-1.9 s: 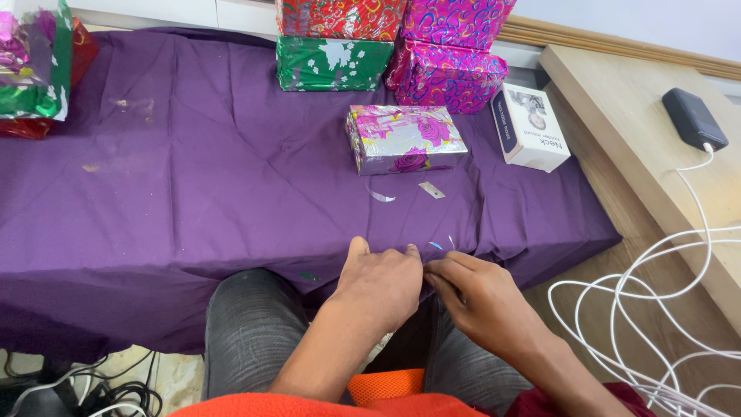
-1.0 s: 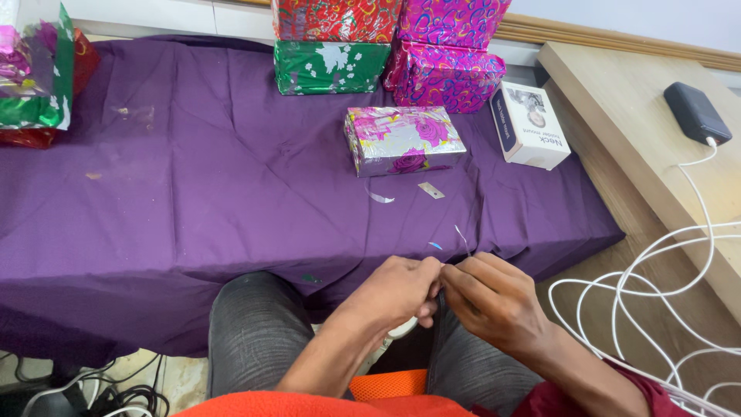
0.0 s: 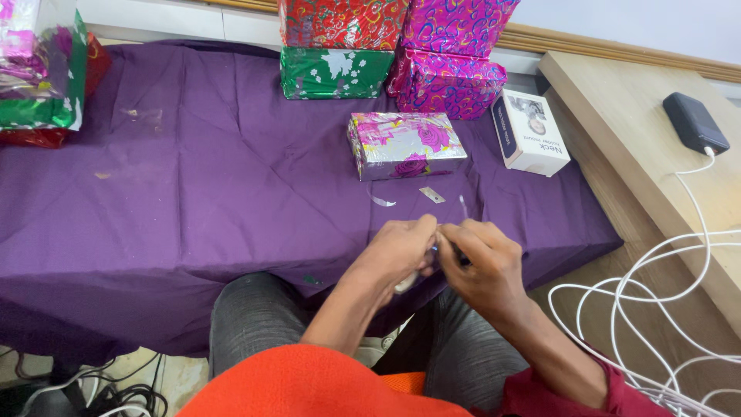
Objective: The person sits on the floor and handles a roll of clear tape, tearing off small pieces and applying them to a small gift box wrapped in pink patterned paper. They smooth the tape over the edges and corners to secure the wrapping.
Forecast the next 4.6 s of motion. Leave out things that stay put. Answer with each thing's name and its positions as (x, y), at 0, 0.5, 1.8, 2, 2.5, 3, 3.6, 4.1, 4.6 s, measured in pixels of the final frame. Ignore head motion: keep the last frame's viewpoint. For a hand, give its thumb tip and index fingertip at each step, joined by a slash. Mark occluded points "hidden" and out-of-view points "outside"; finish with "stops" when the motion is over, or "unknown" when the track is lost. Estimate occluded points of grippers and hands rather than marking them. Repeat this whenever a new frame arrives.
roll of clear tape: (405, 280) hidden hidden hidden hidden hidden hidden hidden (443, 234)
long strip of clear tape: (463, 207) hidden hidden hidden hidden (564, 258) (446, 263) (459, 255) (465, 207)
left hand: (435, 221)/(438, 248) (422, 229)/(410, 240) (419, 207)/(409, 224) (423, 235)/(426, 252) (526, 278)/(524, 322) (541, 252)/(526, 321) (434, 275)/(421, 290) (445, 267)/(442, 252) (464, 245)/(464, 222)
right hand: (438, 237)/(439, 230) (438, 229)/(430, 235) (432, 208)/(422, 211) (432, 233)/(431, 257) (566, 252)/(563, 289) (585, 224)/(588, 280) (460, 250)/(482, 271) (481, 249)/(481, 246) (484, 191)/(483, 174)

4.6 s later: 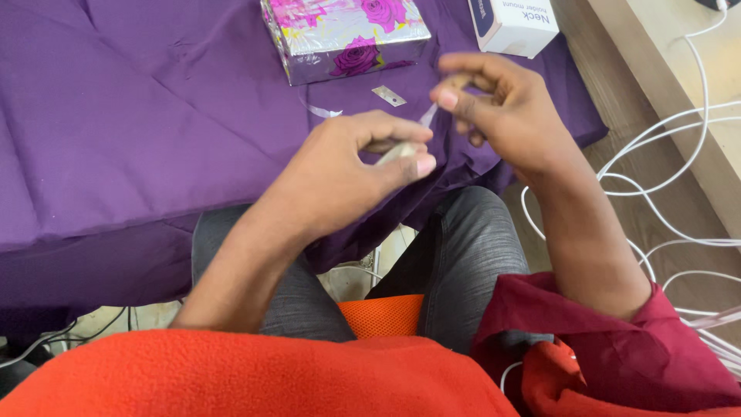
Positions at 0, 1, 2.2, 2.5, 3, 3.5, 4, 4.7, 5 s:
roll of clear tape: (401, 154) (328, 34) (350, 41) (371, 60) (397, 86) (371, 71) (385, 68) (385, 77) (390, 75)
small razor blade: (389, 96) (379, 84) outside outside (389, 26) outside outside outside outside
long strip of clear tape: (428, 115) outside outside (376, 0) (376, 4) (376, 9) (389, 1) (388, 13) (392, 7)
left hand: (427, 165)/(426, 135) (368, 59)/outside (405, 72)/outside (421, 103)/outside (439, 136)/outside (430, 115)/outside (443, 115)/outside (454, 120)/outside (449, 128)/outside
right hand: (452, 91)/(450, 69) (385, 89)/(387, 79) (450, 9)/outside (435, 7)/outside (426, 35)/(428, 13) outside outside outside outside

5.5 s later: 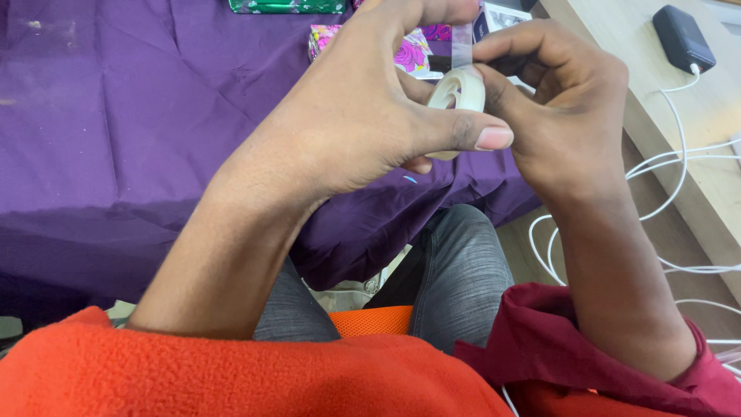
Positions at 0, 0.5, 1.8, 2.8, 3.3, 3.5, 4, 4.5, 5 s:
roll of clear tape: (457, 104) (471, 111) (390, 139) (348, 88) (367, 60) (395, 111) (370, 121) (393, 128) (377, 95)
small razor blade: (452, 64) (461, 56) hidden (397, 115) stops
long strip of clear tape: (462, 46) (481, 54) (396, 82) (436, 57) (435, 58) (433, 70) (432, 77) (440, 88) (437, 92)
left hand: (498, 136)/(473, 9) (512, 135)/(477, 27) (419, 167)/(387, 49) (389, 86)/(370, 58) (411, 47)/(404, 41) (429, 33)/(431, 41) (421, 101)/(414, 84) (425, 80)/(429, 95) (420, 73)/(402, 71)
right hand: (473, 76)/(484, 53) (488, 64)/(557, 30) (441, 111)/(437, 101) (487, 72)/(468, 82) (475, 75)/(453, 94) (453, 81)/(439, 94) (467, 83)/(469, 91) (459, 89)/(470, 81) (457, 94)/(471, 67)

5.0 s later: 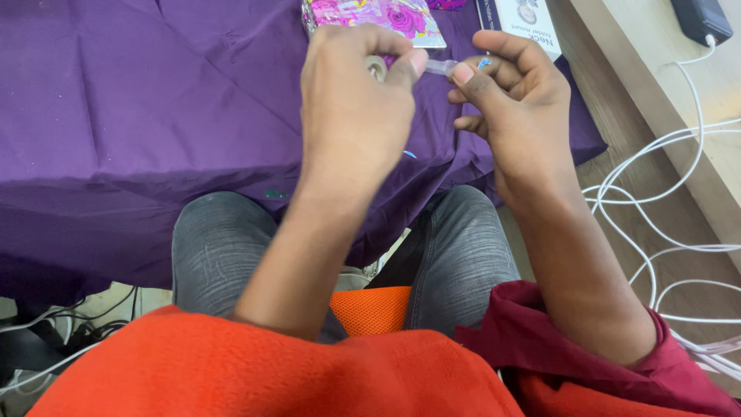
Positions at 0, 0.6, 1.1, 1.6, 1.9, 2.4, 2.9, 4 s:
roll of clear tape: (375, 70) (385, 106) (400, 119) (397, 121) (408, 129) (414, 117) (431, 143) outside
long strip of clear tape: (440, 67) (428, 96) (435, 93) (441, 90) (445, 88) hidden hidden (412, 182)
left hand: (422, 45)/(402, 43) (422, 83)/(416, 89) (426, 93)/(419, 96) (434, 95)/(423, 94) (435, 88)/(441, 97) (453, 77)/(450, 82) (467, 104)/(459, 90) outside
right hand: (462, 70)/(478, 40) (432, 101)/(430, 85) (435, 91)/(429, 86) (441, 99)/(429, 92) (459, 95)/(447, 82) (460, 94)/(452, 96) (469, 108)/(460, 105) (413, 173)/(407, 171)

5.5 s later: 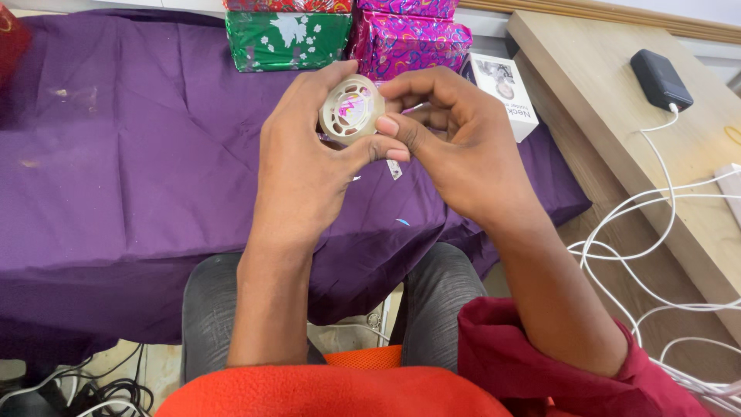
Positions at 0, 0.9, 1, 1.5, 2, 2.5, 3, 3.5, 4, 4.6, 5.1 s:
roll of clear tape: (351, 110) (373, 135) (371, 139) (388, 204) (381, 209) (374, 201) (388, 177) (436, 172) (437, 180) stops
silver gift box with pink roses: (361, 110) (361, 110) (361, 110) (361, 110) (361, 110) (361, 110) (361, 110) (361, 110) (361, 110) (365, 108) (306, 78)
left hand: (403, 149)/(350, 62) (417, 179)/(378, 96) (414, 182)/(378, 100) (417, 230)/(395, 162) (407, 220)/(379, 178) (400, 210)/(368, 171) (407, 204)/(386, 142) (430, 203)/(382, 137) (378, 174)/(363, 149) (350, 132)/(320, 130) (284, 110)/(248, 124)
right hand: (383, 124)/(381, 89) (407, 127)/(404, 114) (405, 131)/(401, 117) (416, 180)/(411, 179) (422, 173)/(424, 169) (415, 184)/(426, 159) (430, 175)/(422, 170) (453, 158)/(449, 177) (430, 167)/(446, 158) (426, 105)/(430, 110) (397, 71)/(394, 66)

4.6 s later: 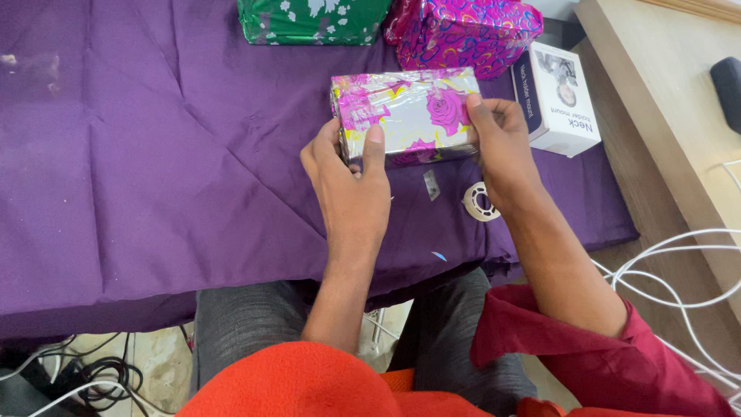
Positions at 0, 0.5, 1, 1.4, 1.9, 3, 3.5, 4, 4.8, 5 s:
silver gift box with pink roses: (408, 116) (343, 83) outside outside outside hidden hidden hidden hidden hidden
curled scrap of clear tape: (369, 194) (369, 194) (369, 194) (369, 194) (369, 194) (369, 194) (369, 194) (369, 194) (379, 171) (425, 141)
left hand: (378, 135)/(338, 122) (296, 108)/(246, 111) outside outside outside (247, 133)/(187, 96) (417, 197)/(409, 170) (428, 228)/(426, 198) (332, 214)/(322, 190) (344, 196)/(334, 173)
right hand: (473, 100)/(474, 104) (456, 64)/(448, 52) outside outside outside (344, 47)/(314, 63) (506, 165)/(517, 140) (471, 194)/(484, 161) (389, 148)/(396, 133) (470, 128)/(463, 114)

